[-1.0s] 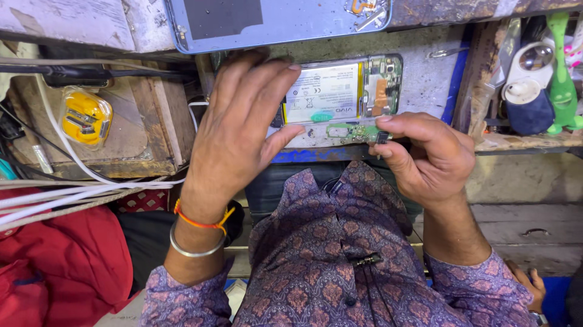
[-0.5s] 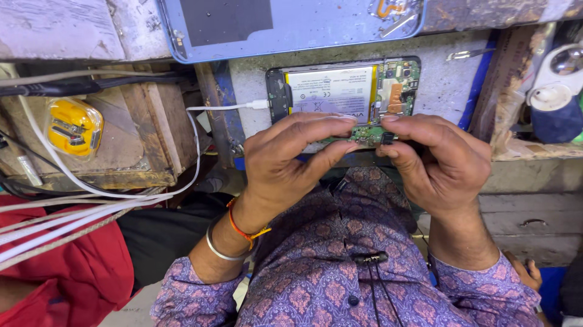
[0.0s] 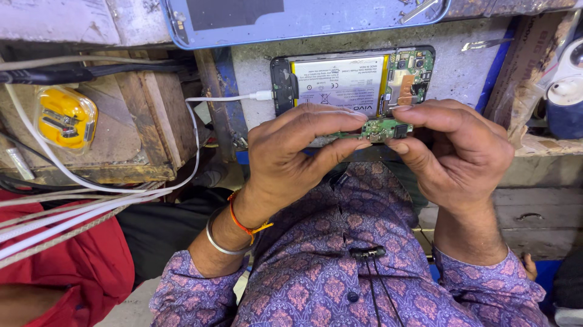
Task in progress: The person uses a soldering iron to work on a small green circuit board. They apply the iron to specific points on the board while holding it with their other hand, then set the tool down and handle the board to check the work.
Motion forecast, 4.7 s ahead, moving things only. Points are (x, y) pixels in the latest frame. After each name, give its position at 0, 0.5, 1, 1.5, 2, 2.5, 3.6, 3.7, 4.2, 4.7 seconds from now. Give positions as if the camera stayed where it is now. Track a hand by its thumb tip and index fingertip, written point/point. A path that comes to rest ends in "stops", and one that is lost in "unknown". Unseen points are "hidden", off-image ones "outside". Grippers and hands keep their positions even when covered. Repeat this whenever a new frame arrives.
small green circuit board: (375, 131) (372, 132) (374, 131) (374, 132) (375, 138) (375, 138) (386, 102) (381, 93) (356, 40) (356, 40)
opened smartphone with exposed battery: (353, 86) (353, 86) (353, 86) (353, 86) (353, 86) (353, 86) (353, 86) (349, 93) (347, 101) (354, 86)
left hand: (361, 144)/(354, 119) (358, 137)/(353, 122) (361, 139)/(354, 122) (363, 146)/(356, 118) (366, 149)/(355, 133) (365, 150)/(358, 134) (298, 143)/(264, 81) (301, 148)/(267, 97) (299, 153)/(281, 111) (390, 161)/(416, 121)
right hand: (393, 142)/(408, 109) (388, 137)/(405, 118) (389, 138)/(406, 116) (389, 144)/(405, 113) (394, 144)/(399, 128) (395, 138)/(399, 123) (414, 129)/(420, 123) (406, 115)/(416, 105) (437, 123)/(440, 103) (447, 132)/(451, 121)

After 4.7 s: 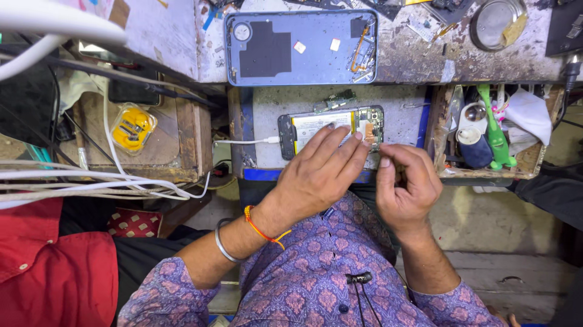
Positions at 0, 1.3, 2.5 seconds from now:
left hand: (353, 168)/(365, 141) (287, 4)/outside (309, 163)/(298, 147)
right hand: (388, 155)/(388, 146) (384, 159)/(384, 150) (377, 143)/(384, 139)

